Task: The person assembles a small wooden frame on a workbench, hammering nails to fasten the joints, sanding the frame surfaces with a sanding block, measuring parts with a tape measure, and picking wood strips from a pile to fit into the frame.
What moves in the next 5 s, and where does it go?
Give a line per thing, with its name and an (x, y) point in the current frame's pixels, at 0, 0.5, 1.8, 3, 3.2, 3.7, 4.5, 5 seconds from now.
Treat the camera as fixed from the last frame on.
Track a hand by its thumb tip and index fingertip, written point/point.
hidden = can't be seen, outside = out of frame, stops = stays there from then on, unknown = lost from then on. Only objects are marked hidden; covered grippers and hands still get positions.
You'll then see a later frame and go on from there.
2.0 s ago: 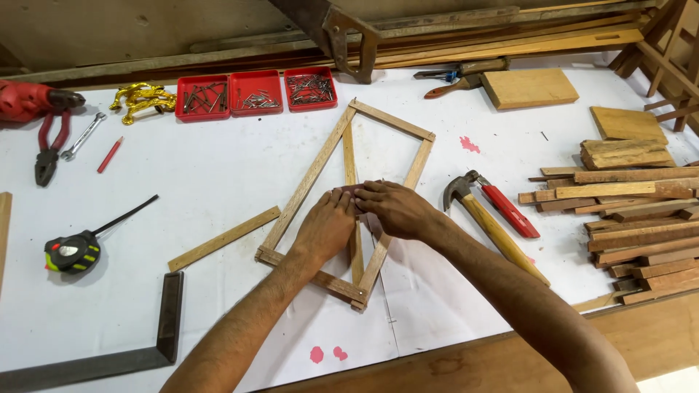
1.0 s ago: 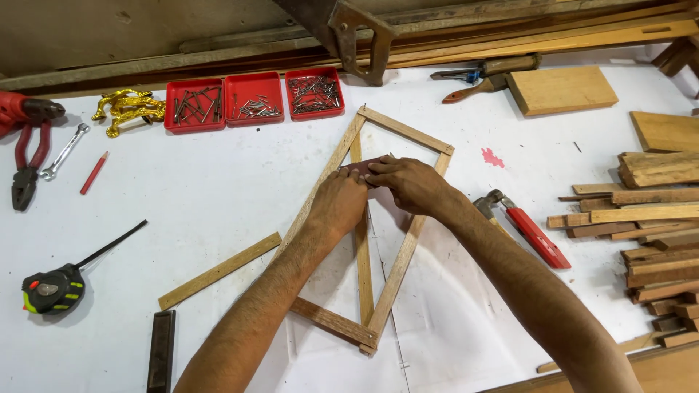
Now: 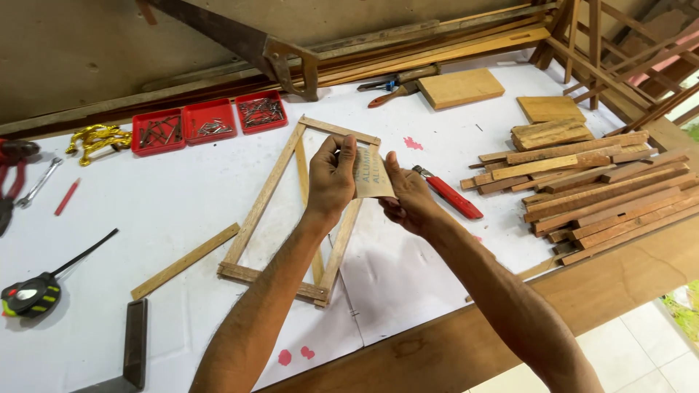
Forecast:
folded sandpaper: (372, 174) (427, 144) (425, 162) stops
wooden frame with diagonal brace: (306, 207) (306, 207) (306, 207) (306, 207) (306, 207) (306, 207) (306, 207) (300, 224)
flat wooden crosspiece strip: (186, 262) (186, 262) (186, 262) (164, 268) (168, 240) (304, 198) (305, 200) (309, 202)
left hand: (352, 139)/(358, 156) (415, 150)/(402, 130) (354, 146)/(347, 121) (140, 286)/(134, 275) (152, 250)/(147, 242) (270, 198)/(266, 180) (267, 196)/(258, 186) (267, 194)/(257, 190)
right hand: (392, 153)/(384, 192) (451, 140)/(450, 143) (370, 155)/(375, 132) (185, 258)/(183, 253) (189, 239)/(181, 227) (294, 195)/(292, 191) (300, 193)/(301, 191) (331, 185)/(348, 172)

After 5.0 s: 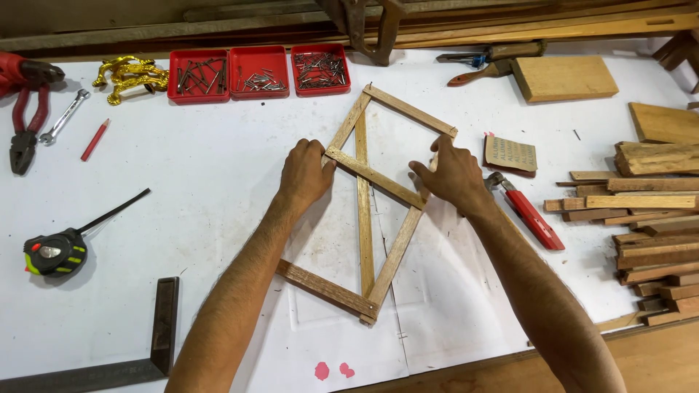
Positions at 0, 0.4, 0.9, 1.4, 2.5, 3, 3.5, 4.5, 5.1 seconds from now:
wooden frame with diagonal brace: (364, 202) (362, 207) (353, 223) stops
flat wooden crosspiece strip: (376, 178) (368, 184) (348, 199) (343, 183) (343, 152) (342, 156) (340, 159) (343, 159) (332, 155)
left hand: (333, 163)/(322, 155) (320, 181)/(306, 171) (311, 205)/(287, 184) (300, 191)/(294, 179) (295, 163)/(287, 152) (294, 167)/(288, 155) (291, 170)/(286, 157) (292, 171)/(287, 158) (341, 146)/(330, 132)
right hand: (410, 165)/(430, 152) (417, 173)/(438, 146) (393, 176)/(404, 151) (391, 191)/(389, 177) (397, 152)/(399, 144) (397, 155)/(397, 145) (396, 159)/(396, 149) (398, 158)/(399, 147) (443, 149)/(447, 136)

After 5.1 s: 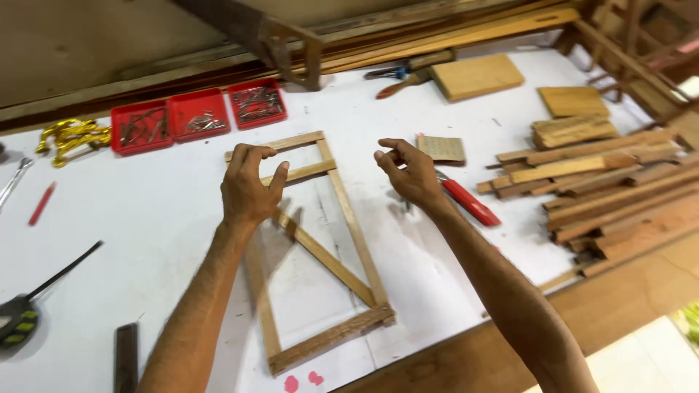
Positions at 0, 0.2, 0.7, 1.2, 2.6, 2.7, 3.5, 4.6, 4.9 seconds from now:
short wooden strip: hidden hidden hidden hidden hidden hidden (569, 187) (530, 154) (444, 166)
pale yellow wood slat: (557, 168) (557, 168) (557, 168) (557, 168) (612, 172) (586, 180) (593, 201) stops
left hand: (286, 165)/(273, 154) (380, 151)/(372, 138) (508, 176)/(509, 157) (527, 170)/(518, 155) (518, 191)/(516, 179) (518, 194)/(515, 177) (553, 177)/(549, 167) (505, 121)/(504, 137) (409, 135)/(396, 144)
right hand: (379, 154)/(382, 142) (448, 156)/(452, 151) (569, 186)/(568, 179) (533, 192)/(549, 164) (574, 183)/(575, 173) (579, 191)/(572, 180) (577, 204)/(574, 188) (532, 181)/(532, 173) (453, 183)/(460, 171)

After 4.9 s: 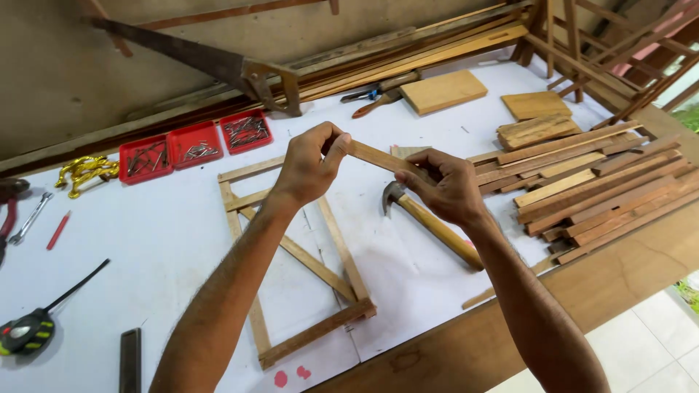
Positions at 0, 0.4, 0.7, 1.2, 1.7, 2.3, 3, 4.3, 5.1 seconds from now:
flat wooden crosspiece strip: (264, 195) (264, 195) (274, 191) (270, 194) (268, 192) (265, 194) (265, 194) (272, 198) (277, 202)
short wooden strip: (384, 159) (315, 170) (338, 179) (337, 187) (342, 193) (339, 193) (345, 212) stops
left hand: (351, 136)/(345, 146) (265, 156)/(259, 164) (278, 186)/(269, 183) (293, 194)/(288, 184) (294, 194)/(287, 180) (325, 199)/(311, 205) (268, 213)/(256, 209) (230, 216)/(227, 209) (229, 220)/(215, 203)
right hand: (400, 176)/(408, 167) (331, 188)/(330, 170) (338, 189)/(349, 179) (345, 200)/(346, 184) (346, 205)/(347, 191) (343, 205)/(349, 194) (323, 189)/(323, 179) (318, 189)/(320, 183) (318, 186)/(321, 174)

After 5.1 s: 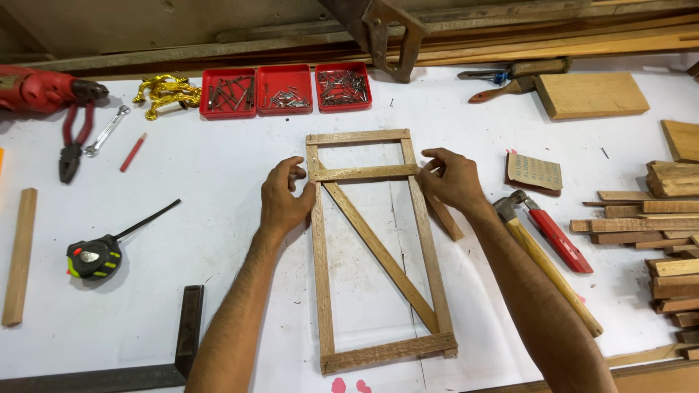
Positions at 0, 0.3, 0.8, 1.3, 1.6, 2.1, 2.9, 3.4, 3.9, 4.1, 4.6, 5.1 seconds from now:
black and green tape measure: (94, 258) (94, 258) (94, 258) (94, 258) (106, 253) (190, 230) (420, 175) (383, 208) (383, 205) (384, 208) (396, 207) (422, 198)
left hand: (312, 184)/(302, 161) (289, 189)/(277, 167) (221, 242)/(204, 221) (90, 272)/(53, 248) (135, 271)/(74, 236) (216, 256)/(167, 211) (393, 178)/(382, 173) (374, 148)/(367, 140) (375, 153)/(362, 147) (375, 152)/(363, 148) (387, 146)/(375, 145) (417, 148)/(406, 144)
right hand: (418, 171)/(422, 158) (437, 168)/(439, 152) (364, 214)/(367, 185) (148, 254)/(150, 222) (141, 255)/(137, 221) (171, 266)/(174, 218) (402, 202)/(407, 176) (387, 181)/(372, 201) (392, 178)/(378, 209) (388, 176)/(376, 213) (400, 179)/(389, 205) (434, 168)/(415, 193)

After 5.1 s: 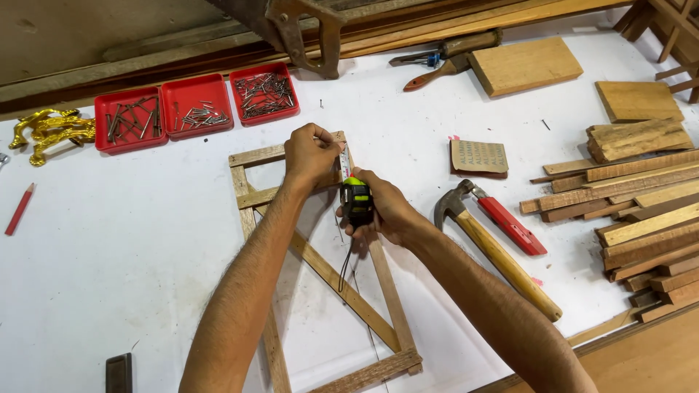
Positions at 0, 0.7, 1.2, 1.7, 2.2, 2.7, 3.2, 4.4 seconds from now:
black and green tape measure: (355, 201) (266, 235) (263, 228) (295, 213) (101, 298) outside outside outside
left hand: (343, 145)/(330, 143) (246, 167)/(233, 165) (243, 165)/(230, 159) (244, 186)/(241, 147) (83, 330)/(58, 277) outside outside (283, 207)/(275, 191)
right hand: (359, 168)/(345, 198) (256, 206)/(248, 240) (259, 201)/(251, 226) (293, 191)/(289, 194) (116, 328)/(143, 233) outside outside (343, 193)/(343, 177)

